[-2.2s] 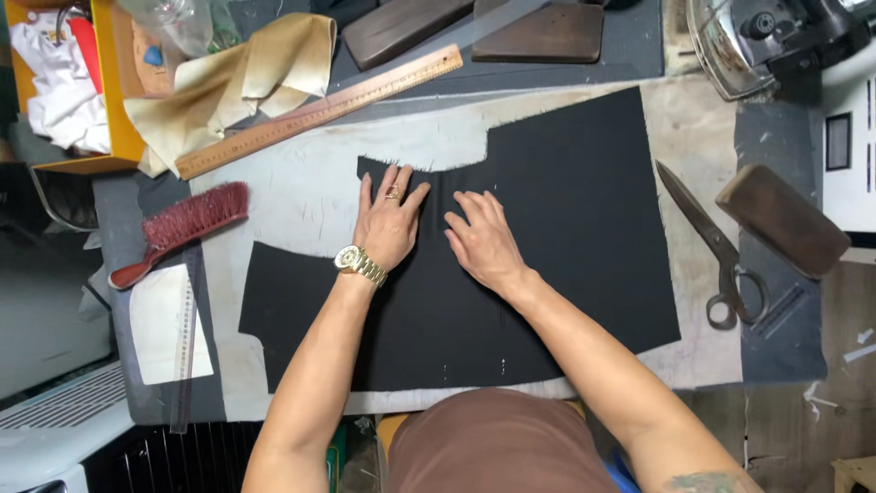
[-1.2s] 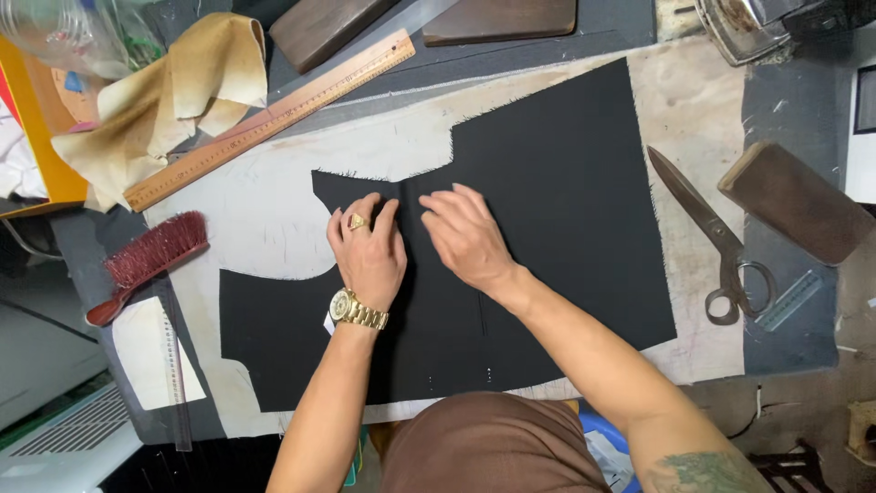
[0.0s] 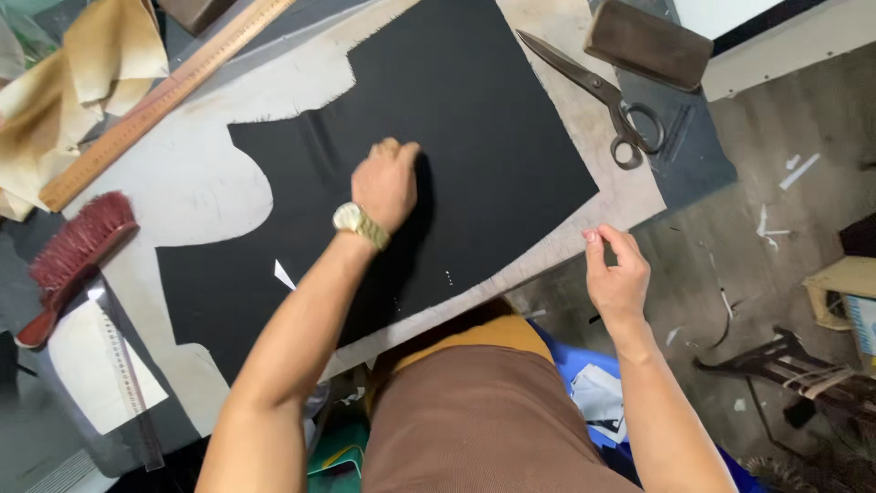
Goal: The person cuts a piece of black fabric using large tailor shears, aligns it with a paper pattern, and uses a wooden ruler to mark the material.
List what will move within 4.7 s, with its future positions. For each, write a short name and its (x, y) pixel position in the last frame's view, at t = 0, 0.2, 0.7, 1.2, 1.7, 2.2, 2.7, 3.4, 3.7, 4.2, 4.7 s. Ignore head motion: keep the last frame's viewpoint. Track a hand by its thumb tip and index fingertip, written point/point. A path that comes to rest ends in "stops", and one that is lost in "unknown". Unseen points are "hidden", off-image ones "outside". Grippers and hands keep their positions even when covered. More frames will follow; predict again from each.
left hand: (404, 172)/(410, 162) (354, 141)/(360, 132) (408, 252)/(411, 236) (368, 287)/(374, 266) (481, 265)/(497, 251) (523, 175)/(529, 152) (518, 200)/(524, 173) (509, 157)/(514, 133) (525, 206)/(527, 187) (359, 308)/(349, 294) (115, 335)/(114, 320)
right hand: (593, 232)/(590, 230) (623, 271)/(620, 267) (604, 229)/(605, 225) (570, 208)/(580, 203) (607, 198)/(604, 190) (623, 192)/(619, 178) (637, 173)/(631, 163) (600, 159)/(591, 148) (580, 158)/(574, 153) (465, 232)/(464, 229) (405, 313)/(395, 306)

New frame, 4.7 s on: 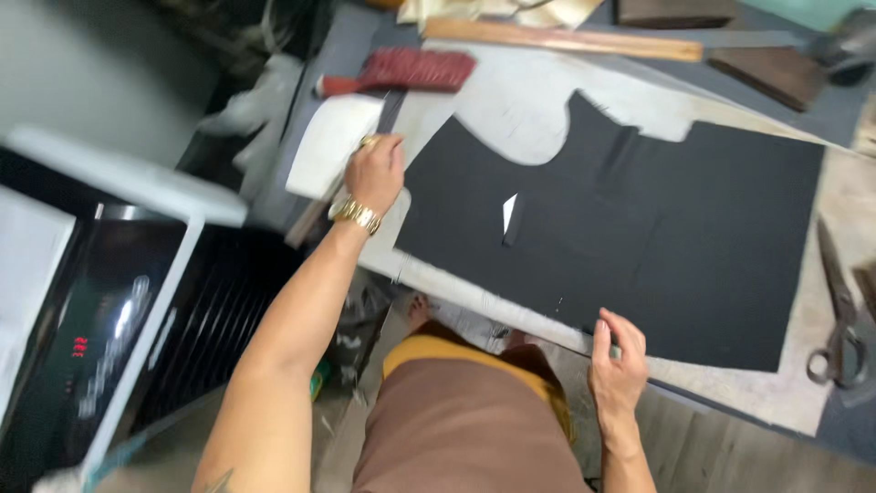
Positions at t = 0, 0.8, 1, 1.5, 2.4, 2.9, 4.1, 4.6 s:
long wooden ruler: (564, 40) (553, 27) (483, 61) (390, 249) (401, 260) (422, 269) (530, 349) (545, 356)
left hand: (397, 148)/(404, 139) (468, 20)/(485, 16) (414, 109)/(407, 97) (374, 336)/(361, 304) (377, 351)/(369, 325) (387, 359)/(379, 335) (519, 443)/(508, 412) (525, 450)/(518, 420)
right hand: (604, 325)/(600, 314) (598, 344)/(596, 334) (519, 300)/(518, 291) (419, 284)/(420, 269) (421, 286)/(427, 273) (437, 304)/(446, 298) (592, 364)/(598, 354) (591, 362)/(598, 351)

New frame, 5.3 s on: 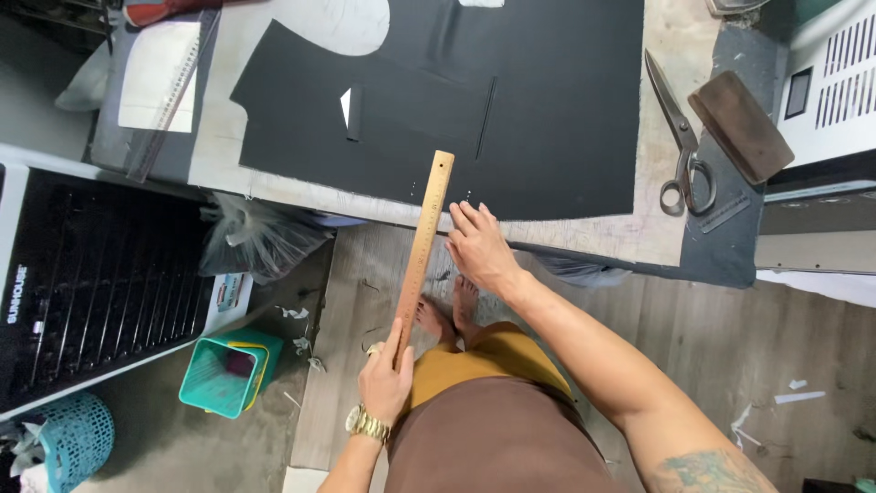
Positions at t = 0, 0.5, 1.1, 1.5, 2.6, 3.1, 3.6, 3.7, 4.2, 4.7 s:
long wooden ruler: (422, 257) (429, 258) (455, 243) (470, 232) (511, 235) (539, 233) (561, 231) (556, 245) (582, 236) (607, 234)
left hand: (410, 352)/(398, 322) (413, 350)/(402, 320) (423, 342)/(414, 316) (431, 339)/(421, 313) (478, 339)/(468, 314) (514, 342)/(503, 319) (537, 339)/(523, 314) (536, 337)/(522, 309) (547, 329)/(537, 302) (561, 331)/(555, 304)
right hand: (447, 246)/(455, 240) (475, 246)/(483, 232) (477, 248)/(483, 233) (506, 249)/(517, 238) (568, 248)/(580, 238) (572, 249)/(580, 237) (605, 246)/(612, 231) (609, 244)/(617, 232) (619, 239)/(625, 222) (620, 243)/(631, 236)

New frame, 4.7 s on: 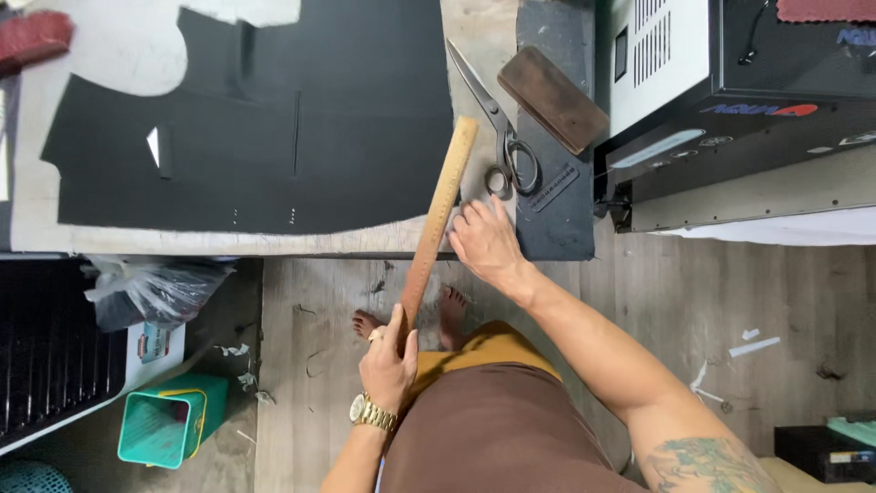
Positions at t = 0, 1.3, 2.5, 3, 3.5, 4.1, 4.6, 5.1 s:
black fabric garment panel: (271, 130) (271, 130) (282, 128) (291, 93) (332, 273) outside outside outside
long wooden ruler: (433, 230) (27, 152) (14, 123) stops
left hand: (413, 335)/(398, 309) (16, 233)/outside (70, 146)/(66, 159) unknown
right hand: (451, 236)/(462, 227) (374, 153)/(383, 146) (401, 207)/(414, 203) (246, 226)/(260, 209) (217, 434)/(243, 423) outside outside outside

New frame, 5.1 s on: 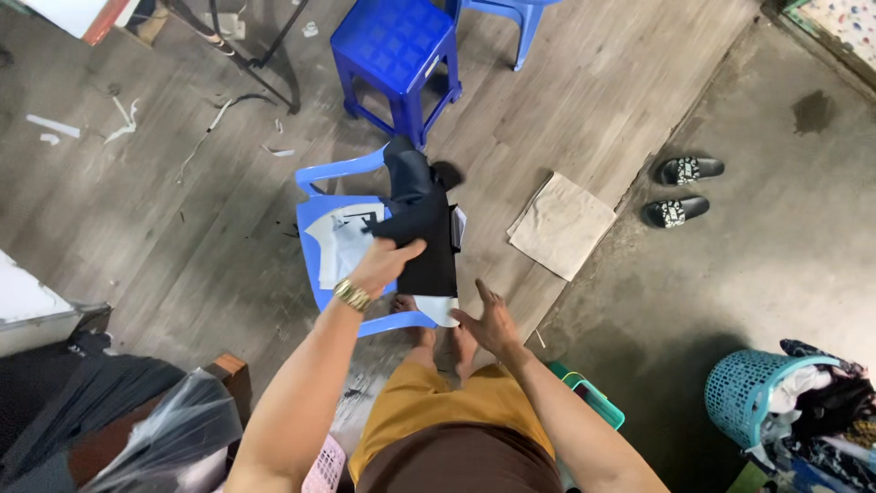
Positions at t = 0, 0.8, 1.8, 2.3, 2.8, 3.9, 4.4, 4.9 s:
black fabric garment panel: (424, 244) (426, 228) (418, 225) hidden hidden hidden hidden hidden
left hand: (417, 252)/(413, 248) (333, 302)/(328, 292) (401, 492)/(405, 479) outside outside outside outside outside
right hand: (452, 308)/(479, 279) (439, 263)/(444, 247) (412, 178)/(437, 199) (274, 400)/(272, 392) outside outside unknown

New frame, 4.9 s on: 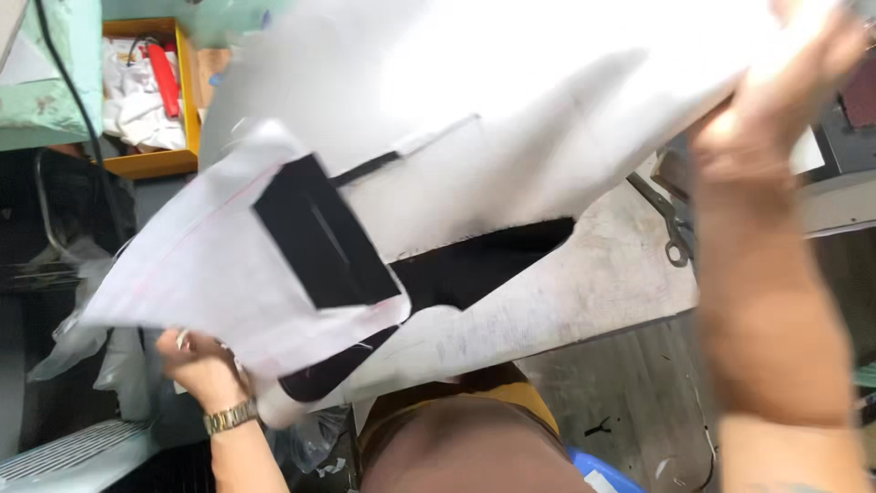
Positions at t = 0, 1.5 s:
garment panel with white interfacing and black pocket: (424, 178) (426, 283)
left hand: (193, 308)/(182, 299) (358, 303)/(346, 304)

